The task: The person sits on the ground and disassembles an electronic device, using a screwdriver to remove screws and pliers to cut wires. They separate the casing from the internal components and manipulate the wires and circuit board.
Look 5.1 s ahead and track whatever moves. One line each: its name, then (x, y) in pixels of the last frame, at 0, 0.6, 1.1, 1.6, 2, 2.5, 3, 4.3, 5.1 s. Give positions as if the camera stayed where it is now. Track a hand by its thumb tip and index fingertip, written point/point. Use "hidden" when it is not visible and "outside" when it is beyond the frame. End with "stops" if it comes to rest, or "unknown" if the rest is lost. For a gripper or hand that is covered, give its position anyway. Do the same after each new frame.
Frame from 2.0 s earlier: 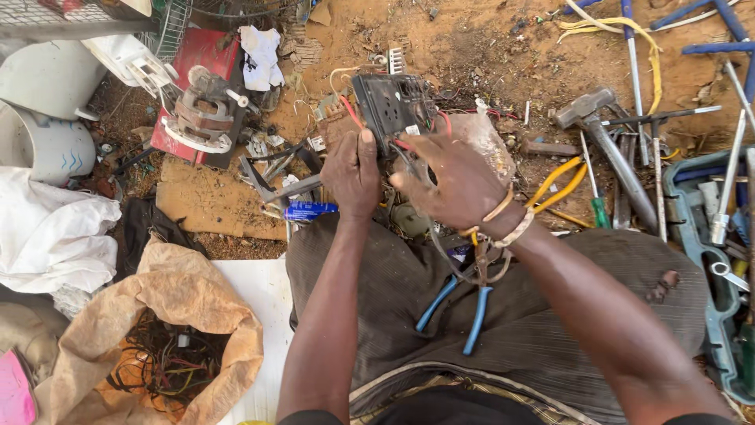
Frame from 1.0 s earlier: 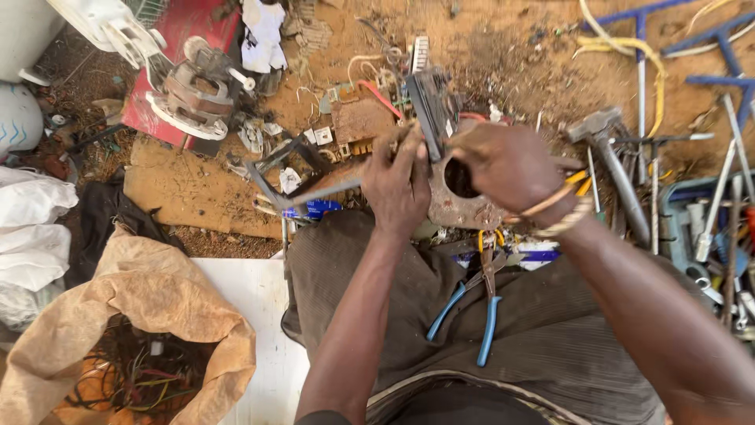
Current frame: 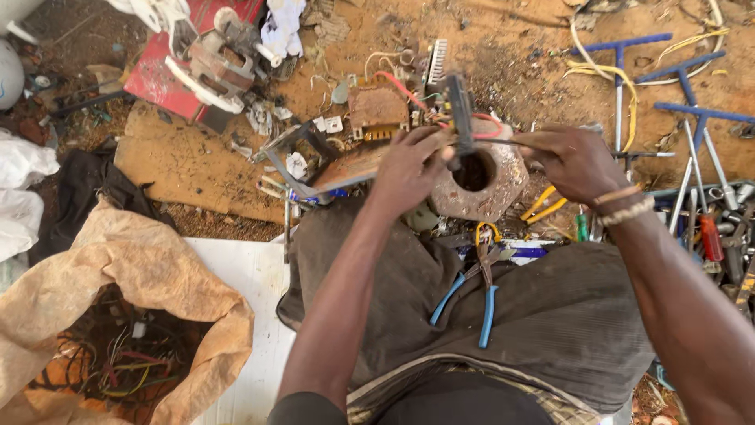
rusty device chassis with black end panels: (372, 163) (373, 163) (369, 164) (373, 161) (371, 162) (368, 162) (367, 164) (370, 161) (387, 161)
dark gray cable: (507, 142) (524, 151) (494, 145) (513, 155) (531, 157) (500, 135) (496, 142) (456, 136) (399, 143)
left hand: (450, 159)/(454, 133) (450, 159)/(443, 147) (436, 159)/(426, 143) (421, 141)/(415, 140) (415, 131)/(405, 135) (444, 151)/(434, 147) (456, 157)/(444, 147) (423, 149)/(414, 144) (365, 140)/(354, 157)
right hand: (525, 152)/(513, 141) (558, 154)/(562, 164) (509, 150)/(513, 144) (560, 212)/(556, 207) (643, 161)/(631, 156) (527, 137)/(527, 133) (517, 149)/(516, 147) (511, 140)/(503, 149) (525, 157)/(518, 164)

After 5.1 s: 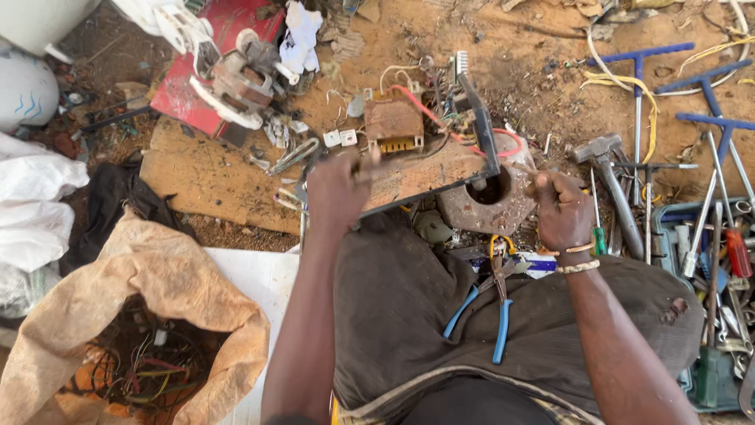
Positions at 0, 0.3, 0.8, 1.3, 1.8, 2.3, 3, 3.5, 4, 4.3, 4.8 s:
rusty device chassis with black end panels: (403, 175) (403, 175) (410, 175) (409, 168) (399, 180) (406, 177) (408, 183) (412, 183) (408, 182) (411, 183) (419, 177)
dark gray cable: (413, 157) (426, 240) (428, 243) (398, 265) (434, 265) (449, 272) (456, 279) (460, 282) (459, 284) (455, 285) (424, 273)
blue-handled cutting pliers: (492, 293) (492, 293) (492, 293) (492, 293) (493, 299) (514, 256) (485, 119) (445, 120) (496, 99) (509, 97) (507, 86)
left hand: (379, 155)/(369, 171) (495, 269)/(470, 275) (445, 260)/(444, 246) (427, 158)/(420, 152) (438, 161)/(438, 150) (441, 157)/(441, 149) (443, 166)/(441, 164) (446, 168)/(445, 164) (444, 171)/(440, 170) (434, 179)/(437, 177) (383, 158)/(387, 161)
right hand: (541, 170)/(533, 177) (537, 163)/(531, 169) (572, 202)/(581, 194) (496, 278)/(511, 275) (514, 307)/(512, 273) (540, 338)/(526, 268) (590, 126)/(557, 68) (518, 105)/(510, 64) (551, 71)/(550, 52) (573, 73)/(551, 57) (574, 103)/(563, 69)

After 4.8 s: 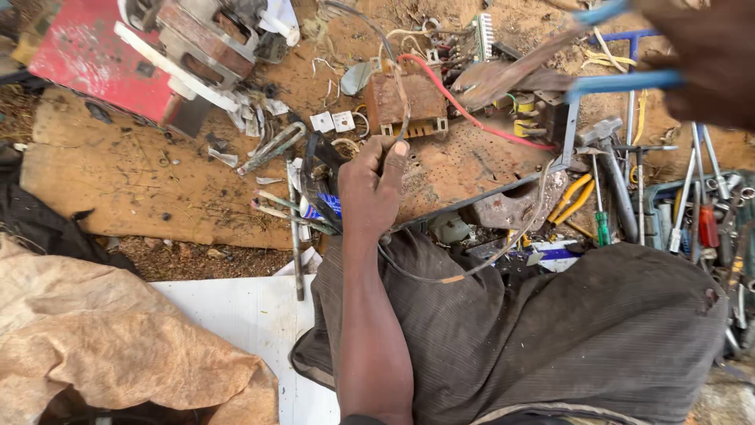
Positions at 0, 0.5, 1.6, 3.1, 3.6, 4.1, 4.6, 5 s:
rusty device chassis with black end panels: (434, 175) (434, 175) (434, 175) (392, 160) (399, 175) (396, 173) (394, 171) (400, 159)
dark gray cable: (448, 280) (434, 280) (483, 254) (545, 143) (569, 184) (569, 189) (614, 228) (651, 241)
blue-handled cutting pliers: (564, 61) (581, 217) (566, 229) stops
left hand: (401, 148)/(402, 151) (206, 192)/(217, 177) (418, 204)/(400, 171) (305, 124)/(289, 139) (301, 140)/(296, 161) (302, 134)/(292, 150) (288, 128)/(282, 129) (289, 120)/(278, 123)
right hand: (617, 84)/(609, 44) (560, 242)/(599, 216) (581, 155)/(567, 149) (549, 150)/(549, 143) (579, 201)/(573, 196) (576, 207)/(560, 190) (650, 280)/(643, 260) (683, 293)/(682, 274)

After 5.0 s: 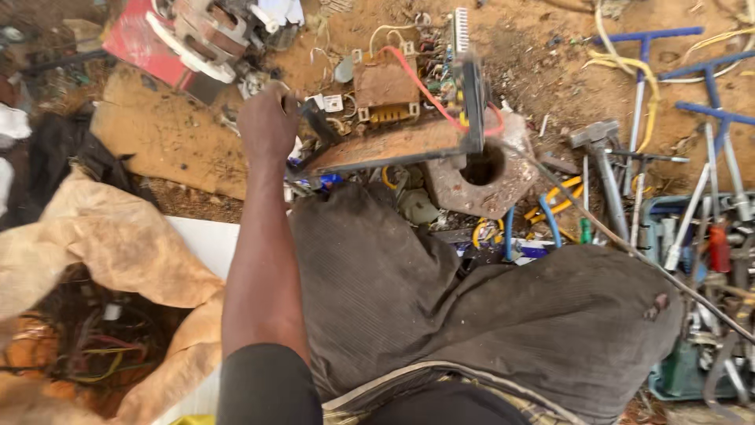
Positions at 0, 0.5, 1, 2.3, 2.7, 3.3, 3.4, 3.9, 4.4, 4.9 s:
rusty device chassis with black end panels: (395, 146) (398, 146) (389, 147) (377, 138) (358, 132) (368, 138) (374, 130) (370, 162) (369, 159) (368, 154)
dark gray cable: (625, 248) hidden hidden (647, 67) stops
red cable with ring terminal: (460, 128) (460, 128) (460, 128) (466, 119) (423, 100) (481, 125) (491, 151) (531, 187) (528, 180) (529, 192)
left hand: (290, 99)/(281, 101) (303, 108)/(290, 119) (297, 109)/(287, 121) (278, 101)/(268, 107) (274, 113)/(262, 118) (280, 113)/(273, 119) (280, 111)/(273, 115) (430, 131)/(416, 126) (446, 129)/(439, 138) (447, 139)/(440, 135)
right hand: (659, 309)/(665, 291) (674, 278)/(686, 256) (664, 245)/(681, 219) (478, 136)/(477, 128) (452, 130)/(459, 149) (537, 185)/(523, 201) (541, 183)/(533, 171) (590, 210)/(589, 192) (550, 217)/(566, 187) (553, 232)/(545, 213)

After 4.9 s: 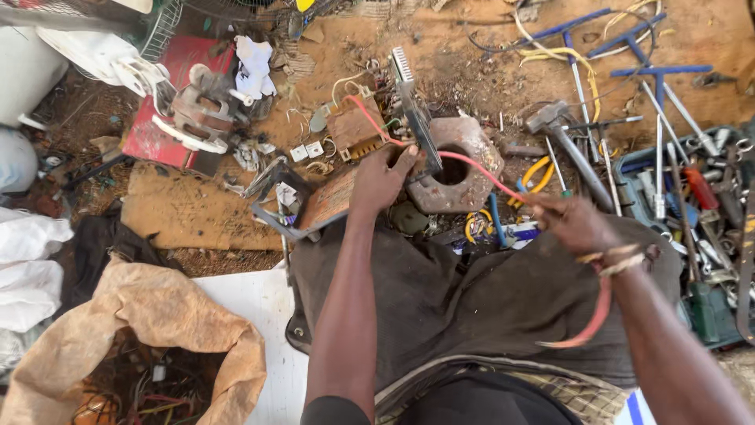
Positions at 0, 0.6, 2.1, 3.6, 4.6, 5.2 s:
rusty device chassis with black end panels: (352, 183) (341, 176) (327, 178) (324, 186) (322, 186) (317, 189)
red cable with ring terminal: (486, 175) (461, 132) (285, 167) (296, 216) (283, 221) (273, 213)
left hand: (413, 152)/(409, 152) (413, 183)/(388, 167) (289, 174)/(287, 166) (383, 234)/(382, 218) (379, 231)/(364, 210) (406, 264)/(405, 265)
right hand: (537, 211)/(526, 196) (505, 128)/(501, 122) (369, 145)/(373, 121) (432, 237)/(428, 219) (433, 263)/(429, 246) (466, 239)/(465, 219)

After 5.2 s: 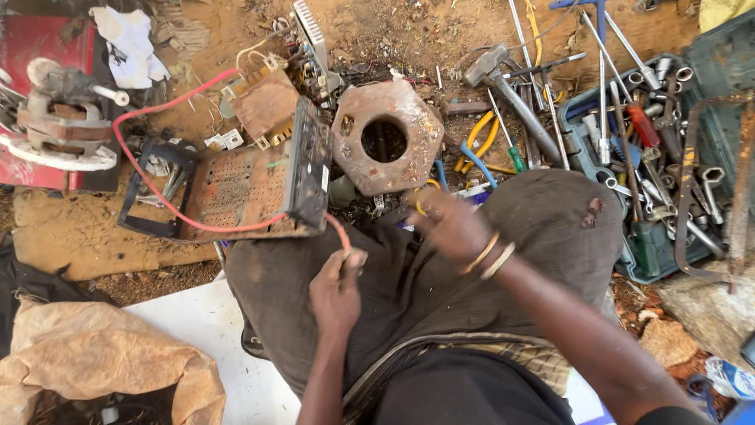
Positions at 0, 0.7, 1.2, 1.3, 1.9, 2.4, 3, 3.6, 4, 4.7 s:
red cable with ring terminal: (195, 224) (204, 228) (248, 222) (271, 216) (230, 220) (218, 230) (225, 230) (232, 228) stops
metal-handled hammer: (511, 98) (511, 98) (511, 98) (511, 98) (509, 95) (505, 100) (616, 39) (648, 80) (542, 115) (639, 48)
left hand: (355, 253)/(356, 252) (357, 238)/(369, 227) (452, 221)/(458, 227) (476, 215)/(472, 218) (406, 122)/(402, 119) (403, 153)/(393, 145) (404, 153)/(394, 136) (409, 154)/(393, 142) (402, 142)/(395, 136) (401, 145)/(394, 140)
right hand: (415, 217)/(411, 195) (471, 152)/(474, 143) (458, 156)/(459, 147) (447, 182)/(443, 178) (502, 117)/(514, 90) (505, 121)/(515, 106) (583, 101)/(552, 115) (691, 43)/(651, 59) (551, 154)/(534, 164) (631, 102)/(590, 120)

